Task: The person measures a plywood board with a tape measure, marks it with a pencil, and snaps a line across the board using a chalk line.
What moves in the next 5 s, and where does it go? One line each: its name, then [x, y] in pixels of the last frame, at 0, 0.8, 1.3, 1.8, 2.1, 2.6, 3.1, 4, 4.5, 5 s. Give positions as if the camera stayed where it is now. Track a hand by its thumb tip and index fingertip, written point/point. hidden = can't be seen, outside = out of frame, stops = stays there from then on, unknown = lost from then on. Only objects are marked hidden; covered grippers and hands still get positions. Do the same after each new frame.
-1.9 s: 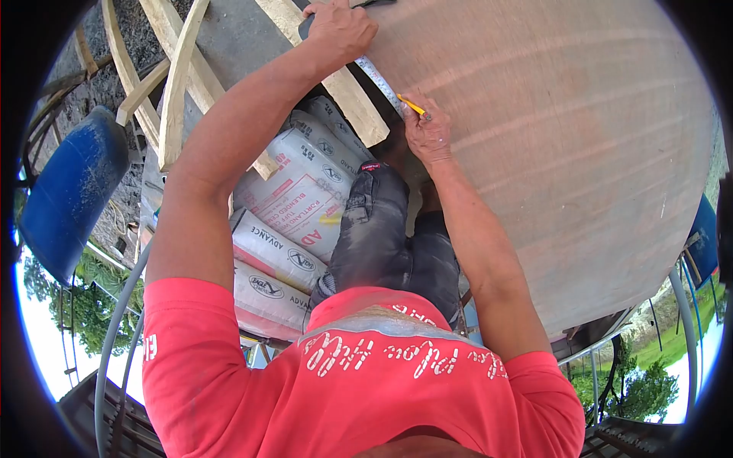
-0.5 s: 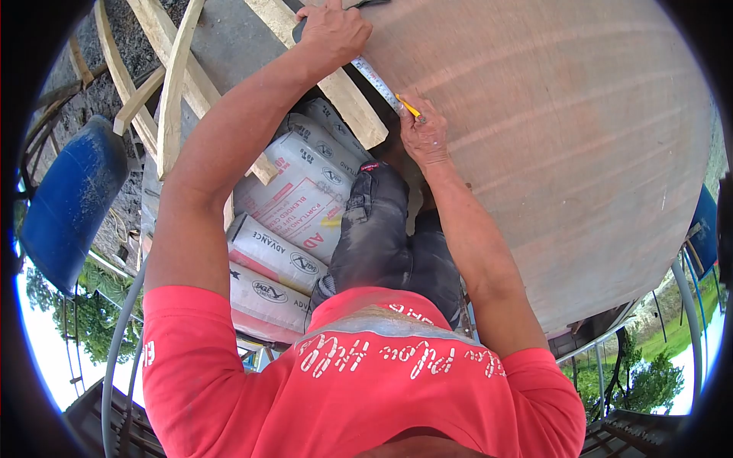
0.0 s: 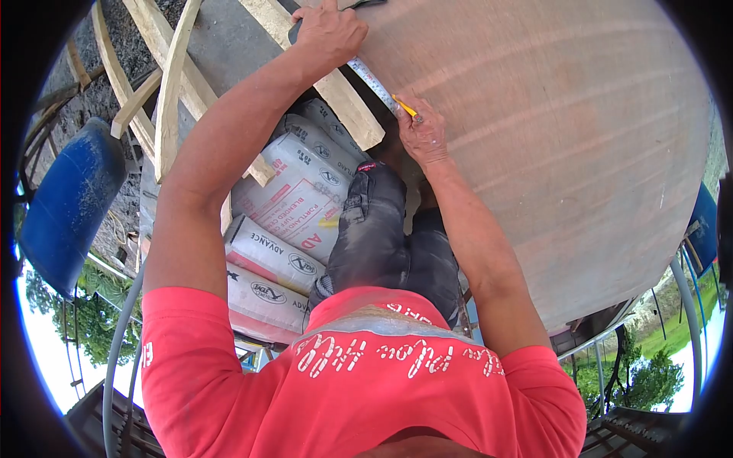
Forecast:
black and yellow tape measure: [300, 33] [296, 31] [264, 51] [499, 246] [524, 256] [552, 254] [565, 248] stops
yellow pencil: [405, 106] [492, 180] [530, 292] [540, 346] [563, 327] [565, 272] [571, 258] [583, 213] [564, 219] [584, 245]
left hand: [354, 39]/[343, 31] [345, 52]/[343, 39] [290, 104]/[303, 75] [501, 276]/[503, 258] [537, 291]/[547, 265] [554, 287]/[568, 261] [399, 137]/[334, 141] [358, 255]/[350, 250] [277, 370]/[282, 366] [341, 342]/[345, 339]
right hand: [401, 106]/[400, 97] [486, 185]/[485, 186] [509, 291]/[505, 286] [544, 335]/[544, 335] [566, 317]/[566, 314] [566, 263]/[559, 261] [567, 249]/[563, 254] [569, 212]/[570, 219] [549, 222]/[555, 227] [569, 250]/[574, 246]

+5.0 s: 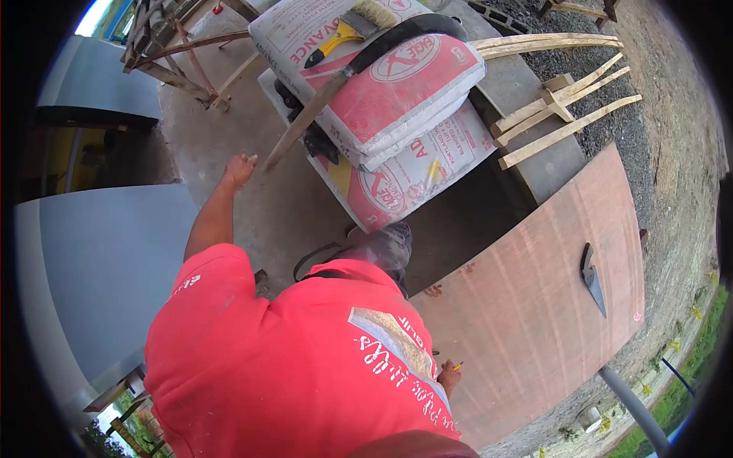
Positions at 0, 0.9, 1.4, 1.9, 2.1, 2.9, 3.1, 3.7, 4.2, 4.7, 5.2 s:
yellow pencil: [458, 366] [382, 364] [337, 271] [424, 415] [420, 426] [518, 407] [508, 417] [499, 366] [553, 428] [425, 343] [412, 336]
black chalk line reel: [289, 98] [280, 89] [278, 229] [435, 422] [425, 437] [574, 319] [589, 280] [605, 189] [589, 372] [593, 394] [610, 413]
left hand: [256, 160]/[252, 164] [291, 91]/[287, 97] [277, 214]/[290, 200] [412, 386]/[463, 378] [400, 417]/[435, 410] [572, 314]/[554, 298] [584, 279]/[569, 259] [594, 182]/[592, 167] [579, 375]/[583, 356] [589, 406]/[590, 386] [607, 434]/[608, 421]
right hand: [448, 360]/[447, 363] [376, 356]/[373, 360] [319, 277]/[337, 264] [417, 405]/[435, 403] [418, 419]/[428, 411] [523, 396]/[522, 393] [513, 406]/[511, 404] [495, 369]/[491, 368] [559, 422]/[552, 421] [433, 337]/[427, 335] [419, 329]/[415, 326]

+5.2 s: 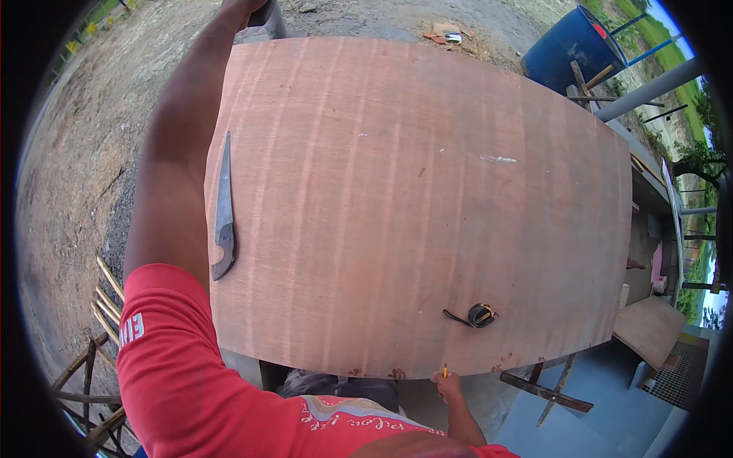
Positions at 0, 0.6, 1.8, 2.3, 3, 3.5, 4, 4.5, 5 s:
yellow pencil: [446, 371] [434, 374] [432, 371] [430, 372] [428, 372] [425, 371] stops
black chalk line reel: [261, 11] [296, 10] [303, 7] [289, 6] [272, 10] [267, 15] [264, 14] [254, 13] [248, 12]
left hand: outside outside/[301, 1] outside/[307, 8] outside/[278, 14] outside/[262, 19] outside/[259, 23] outside/[253, 21] outside/[246, 21] outside/[239, 20]
right hand: [433, 375]/[434, 378] [423, 377]/[424, 380] [422, 373]/[423, 378] [421, 377]/[422, 380] [418, 375]/[419, 379] [415, 375]/[416, 379] [415, 371]/[416, 377] stops

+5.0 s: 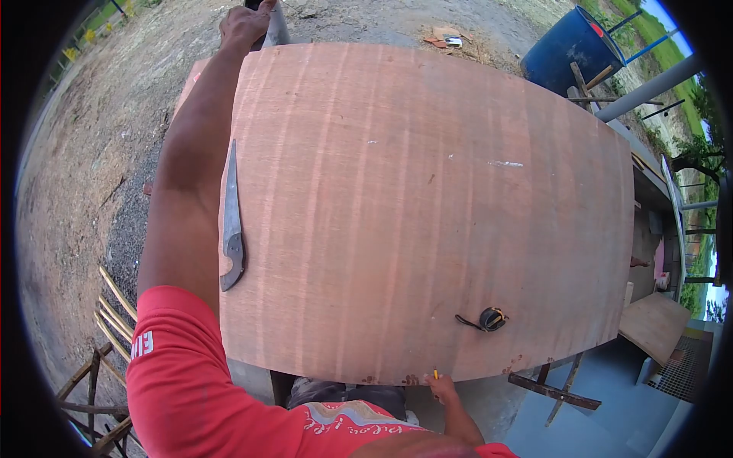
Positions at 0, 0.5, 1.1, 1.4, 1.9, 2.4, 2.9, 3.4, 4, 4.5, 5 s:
black chalk line reel: [257, 16] [241, 21] [247, 26] [246, 24] [243, 35] [237, 42] [223, 50] [210, 113] [199, 132] [207, 113] [207, 135]
left hand: outside/[248, 25] [261, 2]/[235, 28] [263, 8]/[236, 34] [261, 6]/[237, 32] outside/[239, 26] outside/[239, 29] [241, 37]/[220, 67] [223, 101]/[211, 128] [210, 121]/[201, 145] [217, 98]/[209, 129] [216, 120]/[211, 146]

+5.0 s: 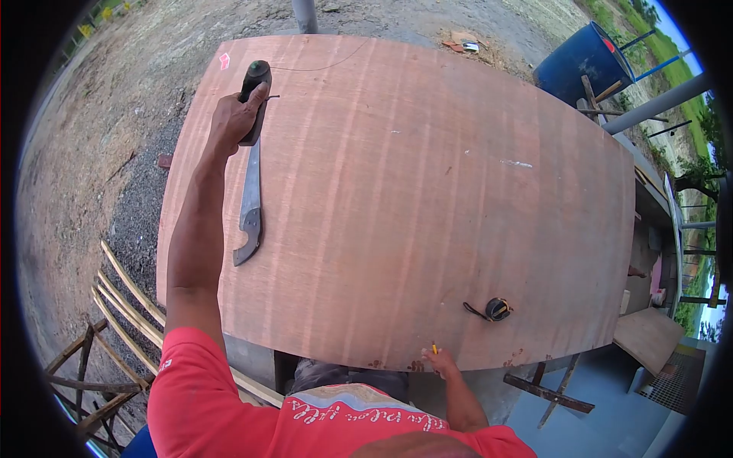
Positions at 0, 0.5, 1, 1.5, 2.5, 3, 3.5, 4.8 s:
black chalk line reel: [254, 98] [250, 116] [238, 154] [259, 172] [275, 119] [270, 191] [280, 198] [287, 236]
left hand: [267, 85]/[254, 111] [262, 102]/[253, 129] [248, 142]/[242, 167] [269, 163]/[261, 184] [286, 105]/[279, 129] [279, 182]/[274, 199] [290, 190]/[282, 207] [301, 237]/[289, 241]

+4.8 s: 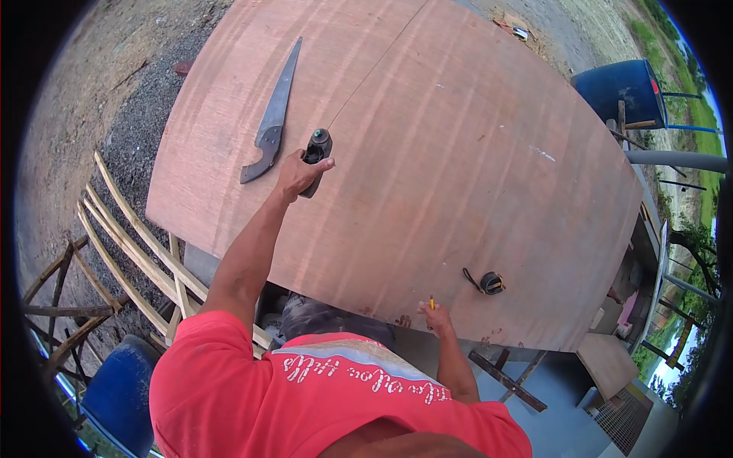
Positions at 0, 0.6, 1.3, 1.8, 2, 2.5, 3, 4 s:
yellow pencil: [432, 302] [430, 301] [427, 298] [409, 271] [361, 215] [395, 201] [431, 193] [438, 190]
black chalk line reel: [315, 158] [312, 165] [299, 198] [319, 190] [350, 191] [384, 189] [421, 179] [430, 177]
hand saw with dark handle: [273, 118] [273, 118] [273, 118] [273, 118] [273, 118] [272, 111] [365, 43] [420, 35]
left hand: [333, 161]/[314, 165] [319, 173]/[304, 170] [304, 207]/[291, 203] [327, 197]/[315, 195] [361, 193]/[350, 196] [267, 179]/[253, 161] [336, 100]/[333, 84] [395, 71]/[389, 61]
right hand: [420, 304]/[420, 308] [419, 301]/[419, 306] [415, 300]/[416, 304] [395, 274]/[399, 281] [348, 216]/[355, 217] [379, 202]/[378, 205] [416, 191]/[413, 195] [427, 189]/[422, 191]

